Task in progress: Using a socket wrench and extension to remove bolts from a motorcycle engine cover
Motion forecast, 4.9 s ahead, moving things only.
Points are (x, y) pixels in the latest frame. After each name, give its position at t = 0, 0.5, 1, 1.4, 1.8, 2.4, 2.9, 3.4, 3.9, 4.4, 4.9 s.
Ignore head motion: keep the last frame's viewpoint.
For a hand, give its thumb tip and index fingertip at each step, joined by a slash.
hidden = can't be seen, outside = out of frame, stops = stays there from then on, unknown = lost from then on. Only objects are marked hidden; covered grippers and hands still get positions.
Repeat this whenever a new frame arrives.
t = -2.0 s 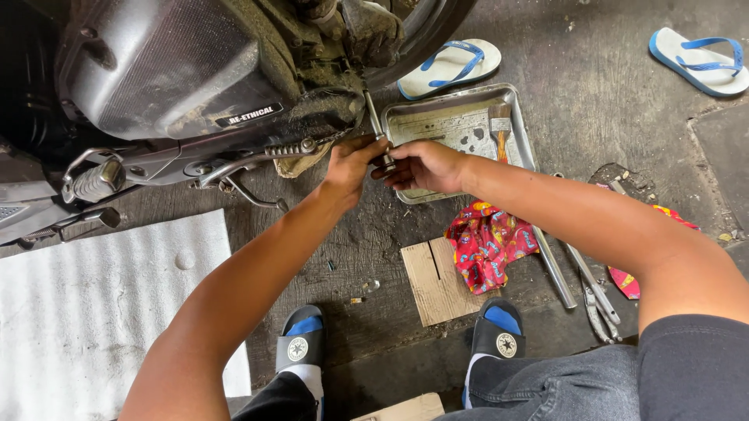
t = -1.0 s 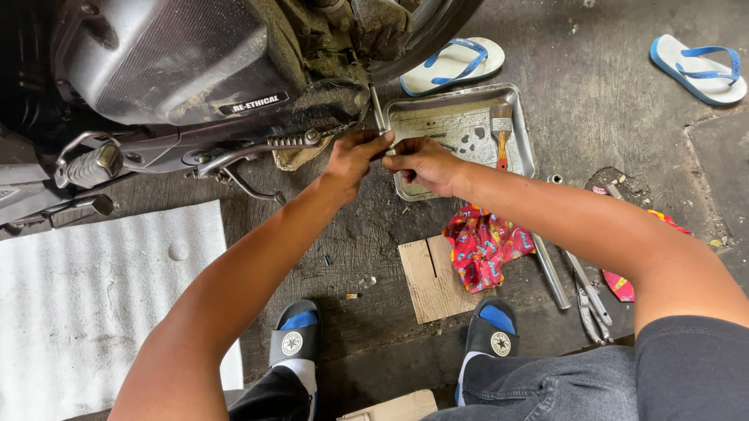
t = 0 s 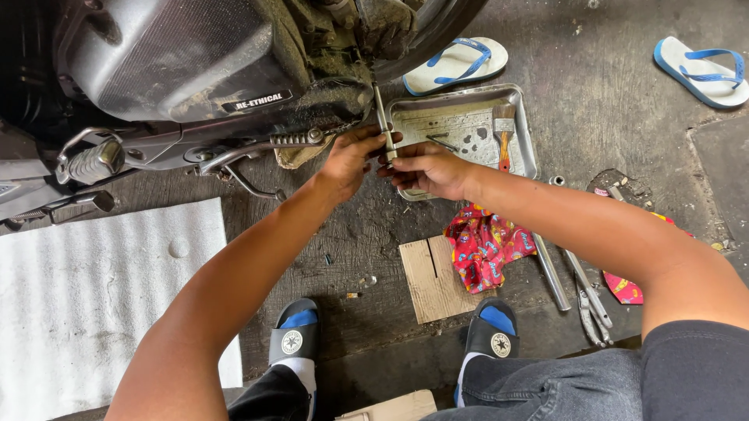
chrome socket with extension bar: (385, 124) (384, 125) (386, 127) (382, 131) (382, 126) (383, 125) (385, 124) (385, 129) (386, 129) (385, 130) (377, 140)
left hand: (394, 133)/(389, 128) (393, 137)/(396, 130) (393, 141)/(391, 137) (394, 141)/(390, 137) (392, 136)/(392, 130) (398, 130)/(390, 129) (393, 132)/(396, 129) (397, 135)/(400, 126) (398, 132)/(394, 128) (389, 138)/(384, 130) (374, 132)/(378, 136)
right hand: (392, 163)/(393, 162) (392, 158)/(392, 163) (394, 156)/(388, 168) (390, 159)/(397, 170) (384, 167)/(393, 164) (385, 162)/(397, 169) (390, 162)/(393, 170) (391, 161)/(390, 171) (398, 158)/(409, 154) (402, 118)/(406, 134) (376, 97)/(373, 102)

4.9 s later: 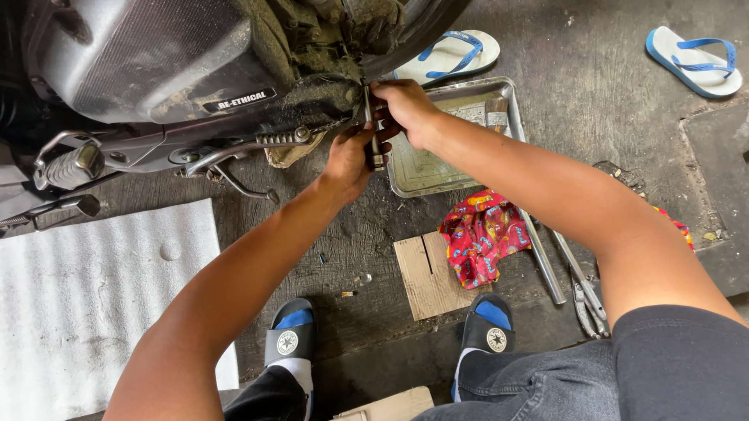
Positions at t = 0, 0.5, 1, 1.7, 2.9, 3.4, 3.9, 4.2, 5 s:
chrome socket with extension bar: (372, 130) (376, 147) (394, 174) (423, 197) (378, 127) (378, 146) (356, 142) (356, 134) (352, 132)
left hand: (368, 121)/(373, 126) (377, 137)/(385, 139) (402, 179)/(402, 175) (422, 192)/(424, 190) (326, 120)/(332, 99) (317, 134)/(326, 111) (318, 130)/(316, 114) (319, 117)/(332, 117) (334, 112)/(337, 113)
right hand: (371, 85)/(367, 92) (373, 102)/(368, 107) (405, 131)/(406, 133) (431, 155)/(431, 152) (375, 147)/(369, 154) (377, 164)/(371, 170) (363, 151)/(356, 159) (362, 145)/(358, 151) (362, 141)/(356, 145)

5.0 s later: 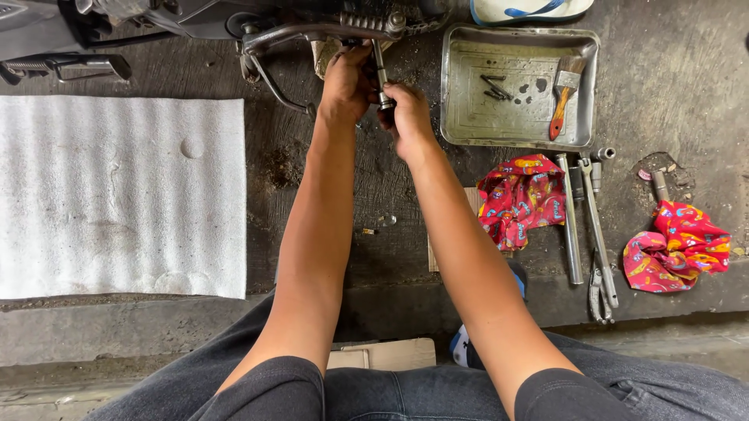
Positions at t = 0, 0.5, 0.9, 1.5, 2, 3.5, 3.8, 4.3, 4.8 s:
left hand: (366, 44)/(369, 47) (369, 48)/(371, 46) (373, 45)/(375, 41) (372, 43)/(383, 40) (376, 41)/(378, 50) (383, 55)/(378, 49) (377, 56)/(375, 48) (381, 58)/(377, 56) (373, 52)/(369, 49)
right hand: (390, 88)/(382, 91) (391, 86)/(383, 92) (380, 87)/(378, 89) (387, 93)/(379, 96) (390, 91)/(393, 92) (375, 102)/(401, 101) (389, 96)/(392, 101) (367, 104)/(394, 106) (371, 101)/(390, 103)

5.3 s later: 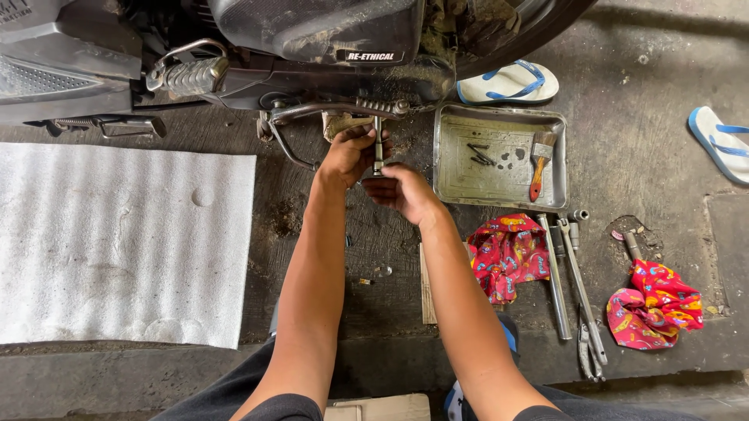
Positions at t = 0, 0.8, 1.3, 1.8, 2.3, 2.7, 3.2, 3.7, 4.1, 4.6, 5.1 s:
chrome socket with extension bar: (378, 147) (382, 147) (381, 148) (378, 149) (385, 150) (384, 153) (396, 183) (412, 208) (416, 213) (385, 191) (348, 163)
dark engine cover bolt: hidden hidden hidden hidden hidden hidden hidden hidden (474, 160) (470, 168) (463, 182)
left hand: (375, 130)/(375, 128) (389, 133)/(384, 132) (379, 130)/(380, 122) (375, 130)/(375, 121) (377, 118)/(381, 114) (380, 126)/(376, 117) (403, 159)/(401, 149) (431, 185)/(428, 176) (426, 189)/(422, 183) (386, 167)/(383, 164) (344, 134)/(334, 120)
right hand: (380, 166)/(384, 168) (371, 169)/(382, 167) (383, 166)/(382, 169) (381, 165)/(377, 169) (385, 163)/(385, 165) (382, 178)/(381, 174) (418, 159)/(418, 161) (444, 157)/(455, 153) (472, 174)/(474, 164) (452, 160)/(451, 156) (350, 184)/(343, 183)

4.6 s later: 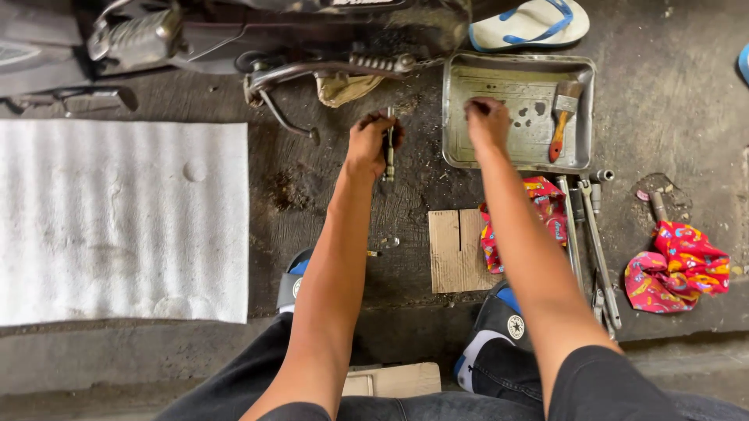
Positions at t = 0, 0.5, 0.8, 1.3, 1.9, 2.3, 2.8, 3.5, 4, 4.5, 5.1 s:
chrome socket with extension bar: (390, 145) (349, 113) (347, 103) (341, 110) (339, 104) (335, 108) (339, 106) stops
dark engine cover bolt: (484, 118) (478, 134) stops
left hand: (391, 117)/(388, 114) (344, 79)/(332, 62) (332, 74)/(339, 67) (337, 79)/(339, 74) (334, 79)/(336, 67) (337, 80)/(338, 73) (340, 78)/(334, 73) (338, 81)/(334, 70) (338, 79)/(335, 76) stops
right hand: (464, 108)/(463, 104) (352, 138)/(344, 136) (351, 135)/(348, 129) (348, 125)/(339, 122) (344, 127)/(339, 128) (343, 126)/(334, 130) (336, 130)/(335, 126) (343, 129)/(335, 131) (343, 126)/(337, 127) (339, 135)/(339, 128) (340, 138)/(344, 130)

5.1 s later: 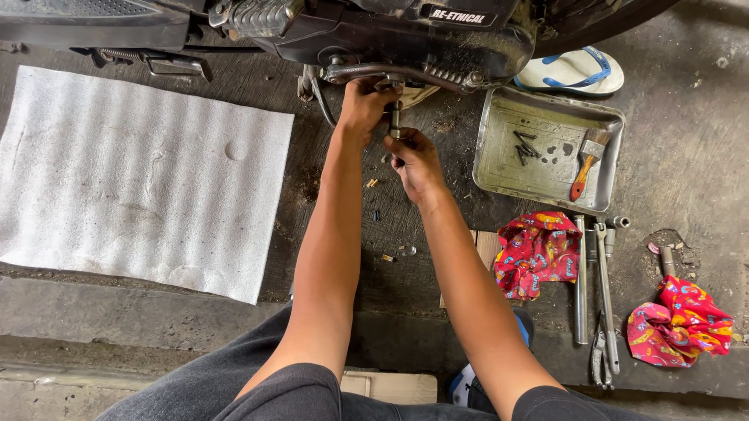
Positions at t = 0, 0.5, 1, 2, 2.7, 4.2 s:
right hand: (390, 140)/(394, 134) (389, 141)/(391, 136) (391, 140)/(378, 137) (403, 136)/(389, 134) stops

